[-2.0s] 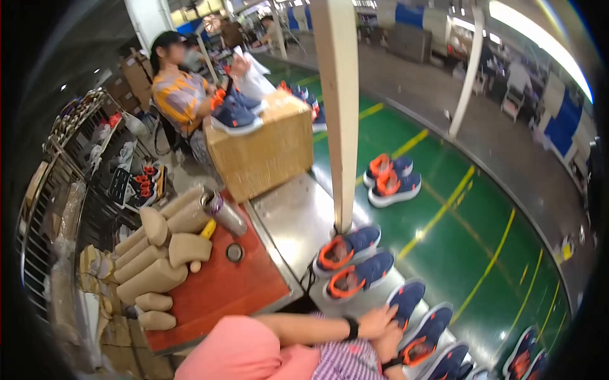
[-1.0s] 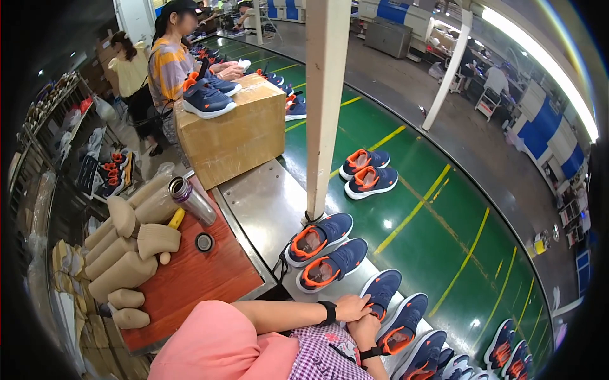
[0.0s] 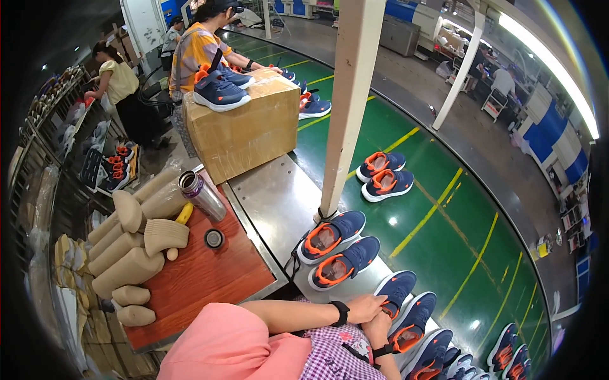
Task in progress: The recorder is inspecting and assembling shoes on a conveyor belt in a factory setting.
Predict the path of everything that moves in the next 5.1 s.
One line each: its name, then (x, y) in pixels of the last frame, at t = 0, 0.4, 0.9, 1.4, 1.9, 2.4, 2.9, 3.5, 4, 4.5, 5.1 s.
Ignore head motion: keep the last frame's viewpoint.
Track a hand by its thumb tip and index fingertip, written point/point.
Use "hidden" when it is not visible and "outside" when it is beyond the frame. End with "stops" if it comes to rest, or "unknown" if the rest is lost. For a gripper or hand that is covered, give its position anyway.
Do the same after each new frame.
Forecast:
navy and orange sneaker (left foot): (394, 294) (393, 301) (376, 303) (370, 297) (368, 298) (371, 301) (423, 272) (445, 259) stops
navy and orange sneaker (right foot): (412, 323) (412, 323) (412, 323) (408, 327) (408, 326) (399, 318) (444, 289) (458, 286) stops
navy and orange sneaker (left foot): (381, 164) (381, 164) (381, 164) (381, 164) (381, 164) (381, 164) (381, 164) (381, 183) (391, 270) (374, 293) (374, 293)
navy and orange sneaker (right foot): (388, 185) (388, 185) (388, 185) (388, 185) (388, 185) (388, 185) (388, 185) (390, 206) (405, 299) (387, 316) (384, 317)
left hand: (382, 308)/(385, 294) (380, 310)/(383, 302) (369, 307)/(376, 298) (371, 315)/(389, 304) (362, 311)/(373, 291) (360, 314)/(369, 299) (376, 256)/(379, 248) (377, 227)/(374, 212) (379, 321)/(383, 303) (375, 339)/(391, 330) (372, 332)/(385, 330)
right hand: (363, 313)/(368, 316) (361, 319)/(369, 319) (403, 360)/(410, 357) (400, 344)/(416, 332) (406, 347)/(420, 338) (357, 343)/(367, 329) (416, 296)/(428, 291) (366, 350)/(369, 346) (393, 324)/(401, 321) (369, 340)/(388, 327) (378, 341)/(377, 335)

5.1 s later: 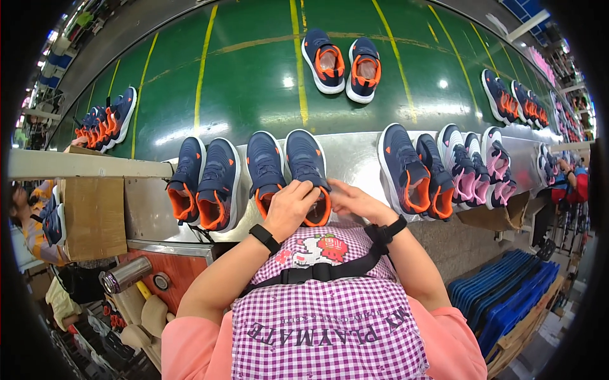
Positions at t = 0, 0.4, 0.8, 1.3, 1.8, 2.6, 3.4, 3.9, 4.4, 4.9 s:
navy and orange sneaker (left foot): (266, 172) (266, 172) (266, 172) (266, 172) (266, 172) (266, 172) (270, 175) (282, 170) (280, 169) (285, 169)
navy and orange sneaker (right foot): (308, 176) (308, 174) (311, 173) (312, 172) (314, 172) (310, 174) (340, 155) stops
left hand: (308, 202)/(317, 189) (308, 202)/(320, 185) (312, 203)/(322, 191) (309, 204)/(319, 191) (308, 202)/(320, 190) (258, 186)/(259, 176) (253, 179)/(259, 177) (272, 175)/(276, 181) (284, 163)/(285, 178) (276, 188)/(274, 169)
right hand: (330, 199)/(329, 191) (327, 181)/(332, 197) (321, 155)/(324, 174) (333, 179)/(335, 194) (329, 182)/(338, 196) (329, 195)/(332, 188) (270, 220)/(281, 207) (287, 216)/(298, 205) (287, 214)/(297, 205) (292, 212)/(296, 202)

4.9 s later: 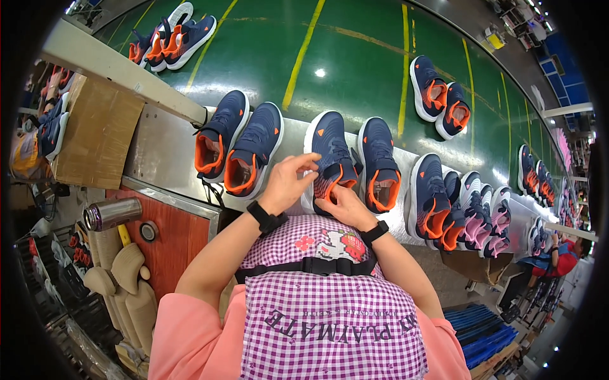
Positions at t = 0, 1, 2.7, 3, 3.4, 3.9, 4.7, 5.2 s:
navy and orange sneaker (left foot): (330, 160) (329, 160) (327, 160) (326, 163) (318, 162) (320, 165) (311, 165) (303, 164)
small thread snips on a black cord: hidden hidden hidden hidden hidden (199, 183) (125, 155) (318, 192)
left hand: (315, 175)/(320, 155) (312, 174)/(317, 163) (286, 177)/(288, 166) (260, 196)/(261, 189) (211, 180)/(199, 168) (204, 199)/(196, 191) (125, 176)/(125, 166) (292, 232)/(290, 225)
right hand: (318, 203)/(323, 194) (317, 204)/(323, 197) (317, 205)/(324, 200) (320, 203)/(327, 197) (309, 194)/(321, 191) (315, 201)/(326, 194) (312, 198)/(319, 188) (308, 202)/(303, 201)

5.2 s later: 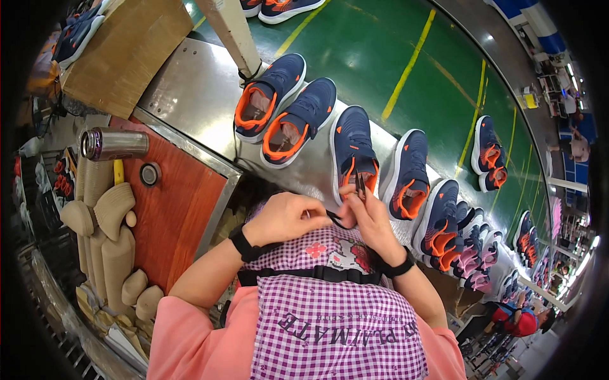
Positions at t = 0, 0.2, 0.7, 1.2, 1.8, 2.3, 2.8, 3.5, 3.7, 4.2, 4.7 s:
small thread snips on a black cord: (360, 186) (358, 184) (346, 178) (344, 174) (341, 177) (265, 180) (209, 160) (227, 130) stops
left hand: (325, 221)/(323, 212) (324, 190)/(325, 180) (340, 179)/(339, 169) (338, 176)/(336, 174) (324, 166)/(326, 162) (257, 155)/(272, 155) (198, 139)/(217, 139) (361, 144)/(344, 151) (351, 156)/(342, 168) (349, 164)/(343, 176) (334, 160)/(325, 170)
right hand: (350, 194)/(341, 191) (362, 200)/(367, 182) (351, 188)/(360, 183) (354, 183)/(353, 179) (346, 176)/(348, 173) (305, 196)/(304, 166) (358, 188)/(357, 180) (332, 192)/(340, 193) (339, 192)/(346, 194) (338, 193)/(345, 197) (328, 183)/(334, 187)

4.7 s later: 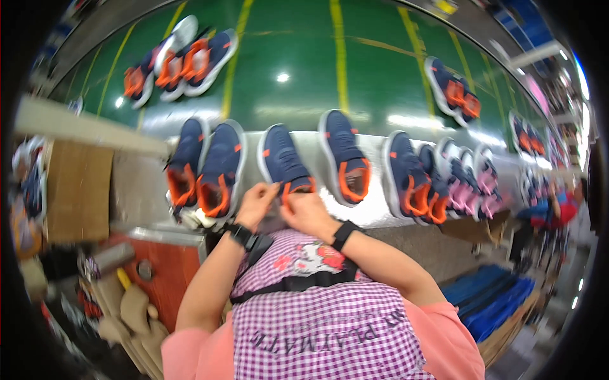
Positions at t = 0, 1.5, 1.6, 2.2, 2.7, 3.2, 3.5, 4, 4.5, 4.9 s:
navy and orange sneaker (left foot): (285, 166) (393, 68) (391, 65) (410, 71) stops
navy and orange sneaker (right foot): (344, 157) (419, 65) (417, 63) (433, 75) stops
navy and orange sneaker (left foot): (178, 72) (182, 62) (180, 64) (257, 121) (270, 154) stops
navy and orange sneaker (right foot): (211, 61) (216, 73) (215, 75) (307, 133) (301, 169) stops
left hand: (276, 183)/(275, 195) (200, 88)/(196, 66) (197, 89)/(194, 66) (302, 159)/(288, 143) (315, 173)/(324, 156) (313, 196)/(323, 179) (315, 196)/(325, 177) (320, 195)/(329, 179) stops
right hand: (282, 207)/(290, 205) (400, 110)/(402, 91) (396, 107)/(398, 89) (315, 138)/(331, 117) (322, 194)/(330, 164) (328, 191)/(329, 171) (336, 177)/(336, 169) (323, 137)/(329, 156) (312, 137)/(317, 157) (338, 167)/(336, 182)

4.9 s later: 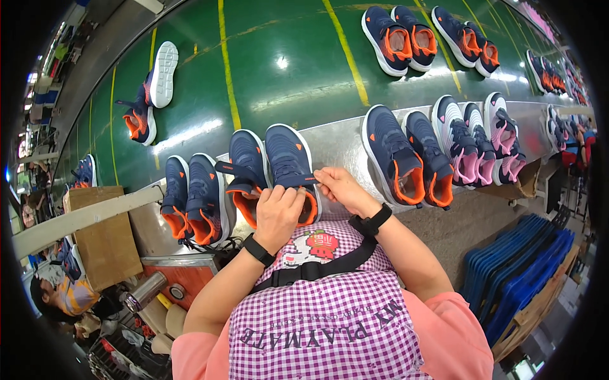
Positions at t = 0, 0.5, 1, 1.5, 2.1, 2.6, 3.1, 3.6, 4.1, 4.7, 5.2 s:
navy and orange sneaker (left foot): (247, 177) (247, 177) (247, 177) (247, 177) (254, 184) (256, 183) (254, 183) (249, 188) (261, 179) (265, 177) (269, 173)
navy and orange sneaker (right foot): (292, 173) (293, 173) (291, 172) (323, 148) (328, 144) stops
left hand: (301, 201)/(303, 191) (299, 199)/(302, 185) (302, 194)/(306, 176) (245, 202)/(227, 187) (254, 198)/(248, 183) (255, 203)/(253, 190) (270, 207)/(271, 190) (240, 198)/(229, 187) (251, 181)/(253, 184) (265, 184)/(266, 191) (274, 184)/(265, 199)
right hand: (316, 172)/(318, 186) (309, 178)/(317, 196) (311, 193)/(316, 170) (347, 165)/(346, 153) (270, 181)/(262, 155) (277, 185)/(261, 162) (289, 197)/(283, 167) (273, 208)/(275, 200) (270, 213)/(280, 206) (280, 210)/(291, 210) (274, 207)/(286, 206)

